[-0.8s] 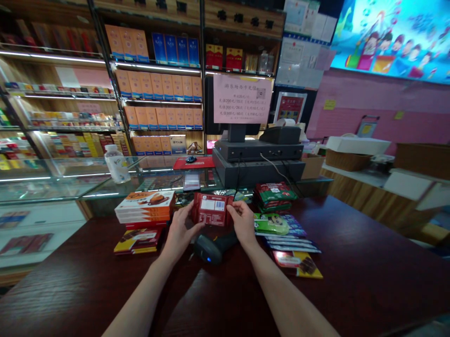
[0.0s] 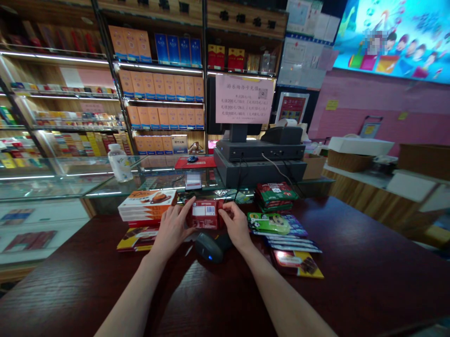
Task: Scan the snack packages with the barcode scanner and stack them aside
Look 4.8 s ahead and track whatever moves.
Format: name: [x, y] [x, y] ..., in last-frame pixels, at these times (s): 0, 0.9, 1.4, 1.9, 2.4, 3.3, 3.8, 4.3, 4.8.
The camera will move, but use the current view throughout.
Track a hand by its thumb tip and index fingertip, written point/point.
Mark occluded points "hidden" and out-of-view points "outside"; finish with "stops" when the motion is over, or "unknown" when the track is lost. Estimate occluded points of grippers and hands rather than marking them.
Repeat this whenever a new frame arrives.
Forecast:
red and teal snack packet: [205, 213] [201, 212] [196, 212] [193, 209] [194, 208] [193, 209] [195, 209] [206, 214] [211, 214]
black handheld barcode scanner: [212, 247] [212, 247] [214, 247] [218, 234] [226, 224] [225, 232] [222, 248] stops
left hand: [193, 225]/[193, 198] [189, 224]/[191, 201] [184, 223]/[187, 201] [182, 221]/[185, 199] [183, 219]/[184, 199] [183, 219]/[184, 198] [184, 220]/[184, 198] [194, 222]/[197, 201] [197, 222]/[197, 199]
right hand: [222, 210]/[221, 211] [228, 220]/[218, 207] [231, 251]/[216, 228] [228, 243]/[223, 217] [234, 237]/[232, 207] [232, 243]/[227, 212] [229, 262]/[219, 229] [229, 218]/[226, 206] [228, 218]/[227, 216]

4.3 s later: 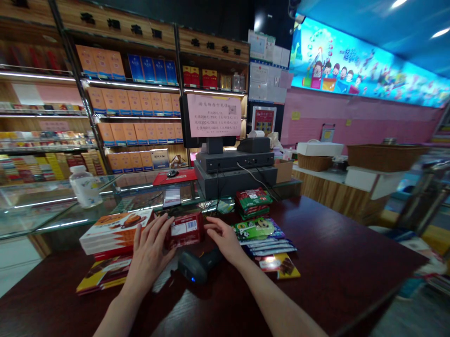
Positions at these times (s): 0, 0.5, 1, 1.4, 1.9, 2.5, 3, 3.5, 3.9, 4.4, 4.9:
red and teal snack packet: [184, 230] [190, 230] [189, 229] [192, 230] [191, 229] [187, 227] [191, 224] [150, 237] [117, 257] [117, 225] [122, 218]
left hand: [171, 242]/[173, 219] [175, 242]/[173, 217] [170, 233]/[167, 230] [167, 236]/[171, 235] [167, 238]/[170, 238] [166, 237]/[168, 235] [168, 234]/[174, 229] [118, 250]/[131, 239] [81, 271]/[95, 262] [87, 234]/[97, 228] [99, 219]/[106, 218]
right hand: [208, 231]/[205, 219] [207, 231]/[207, 229] [211, 226]/[210, 228] [214, 226]/[211, 226] [214, 225]/[209, 224] [203, 244]/[204, 219] [208, 240]/[207, 218] [169, 250]/[170, 227] [135, 271]/[140, 246] [130, 237]/[137, 218] [132, 226]/[139, 211]

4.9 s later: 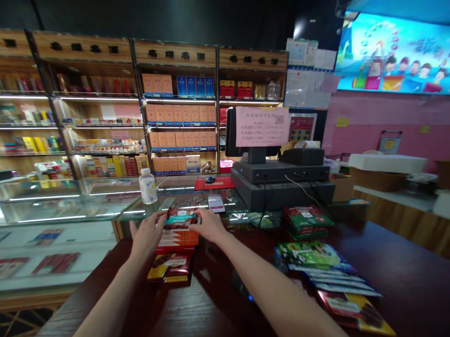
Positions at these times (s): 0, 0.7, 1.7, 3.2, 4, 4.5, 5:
red and teal snack packet: [181, 218] [197, 220] [223, 244] hidden [222, 242] stops
left hand: [165, 217]/[168, 216] [181, 223]/[185, 220] [209, 256]/[217, 247] [230, 248]/[236, 236] [284, 229]/[283, 218] [293, 223]/[290, 213] [295, 225]/[291, 213]
right hand: [190, 227]/[194, 214] [209, 228]/[210, 213] [235, 257]/[230, 241] [259, 243]/[250, 231] [327, 219]/[319, 211] [325, 216]/[317, 210] [321, 221]/[313, 212]

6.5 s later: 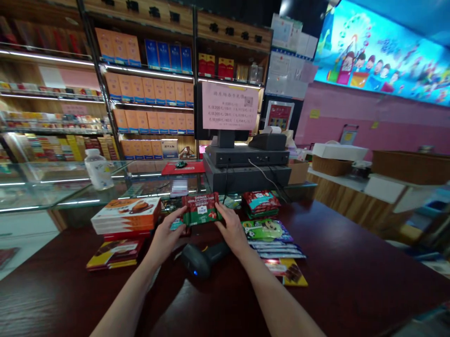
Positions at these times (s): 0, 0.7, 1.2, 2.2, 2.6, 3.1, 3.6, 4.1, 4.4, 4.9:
black handheld barcode scanner: [202, 259] [202, 259] [202, 259] [202, 259] [202, 259] [202, 259] [203, 261] [201, 259] [205, 236] [208, 232]
red and green snack packet: [201, 209] [198, 215] [199, 219] [203, 217] [196, 222] [191, 222] [183, 219] [182, 220] [180, 220] [179, 220]
left hand: [185, 225]/[185, 209] [180, 232]/[184, 212] [183, 225]/[183, 220] [189, 230]/[183, 205] [186, 235]/[183, 205] [181, 234]/[179, 209] [172, 231]/[169, 208] [171, 231]/[168, 207] [169, 230]/[168, 207] [168, 230]/[166, 207]
right hand: [219, 222]/[214, 203] [214, 228]/[211, 209] [217, 221]/[214, 216] [221, 214]/[219, 216] [214, 218]/[212, 218] [212, 221]/[212, 205] [220, 269]/[208, 234] [219, 263]/[202, 240] [221, 246]/[210, 220] [222, 243]/[212, 214]

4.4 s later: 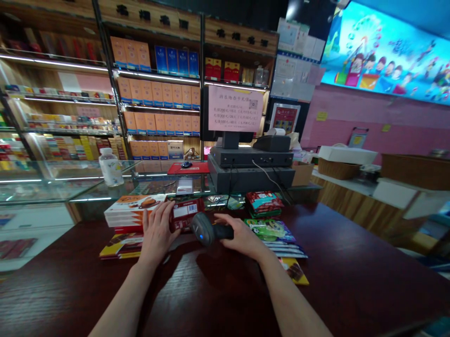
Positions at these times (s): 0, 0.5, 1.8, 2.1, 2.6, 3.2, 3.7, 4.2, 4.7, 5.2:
black handheld barcode scanner: [209, 230] [212, 227] [202, 253] stops
red and green snack packet: [186, 214] [185, 215] [196, 212] [203, 215] [200, 218] [196, 217] [184, 218] [179, 224] [179, 222] [177, 219]
left hand: [175, 225]/[174, 202] [173, 224]/[173, 202] [180, 220]/[176, 199] [185, 224]/[185, 203] [186, 228]/[185, 202] [179, 217]/[178, 213] [168, 221]/[174, 218] [169, 225]/[174, 226] [170, 229]/[175, 224] [169, 230]/[176, 221]
right hand: [224, 241]/[214, 216] [225, 238]/[216, 210] [214, 244]/[208, 228] [220, 220]/[219, 207] [216, 221]/[215, 221] [218, 217]/[217, 217] [211, 214]/[205, 213] [195, 223]/[197, 214] [194, 231]/[194, 217] [189, 229]/[192, 215]

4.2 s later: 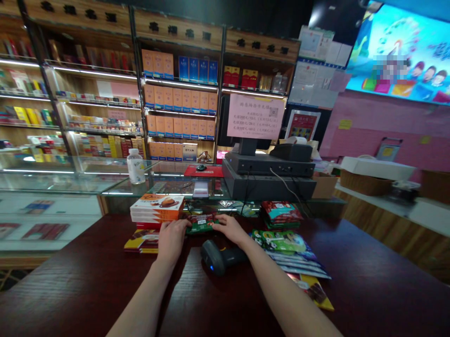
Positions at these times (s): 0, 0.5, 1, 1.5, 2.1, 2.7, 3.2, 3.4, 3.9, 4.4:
red and green snack packet: [201, 226] [200, 224] [198, 221] [196, 221] [199, 221] [201, 220] [203, 220] [204, 221] [214, 230] [214, 230]
left hand: [187, 226]/[191, 227] [187, 229]/[192, 225] [186, 231]/[192, 222] [183, 229]/[189, 221] [185, 230]/[191, 221] [185, 229]/[191, 220] [188, 230]/[194, 221] [188, 230]/[194, 221] [199, 223]/[203, 217] [237, 220]/[238, 213]
right hand: [211, 227]/[213, 217] [209, 234]/[209, 220] [204, 231]/[207, 218] [208, 236]/[206, 219] unknown

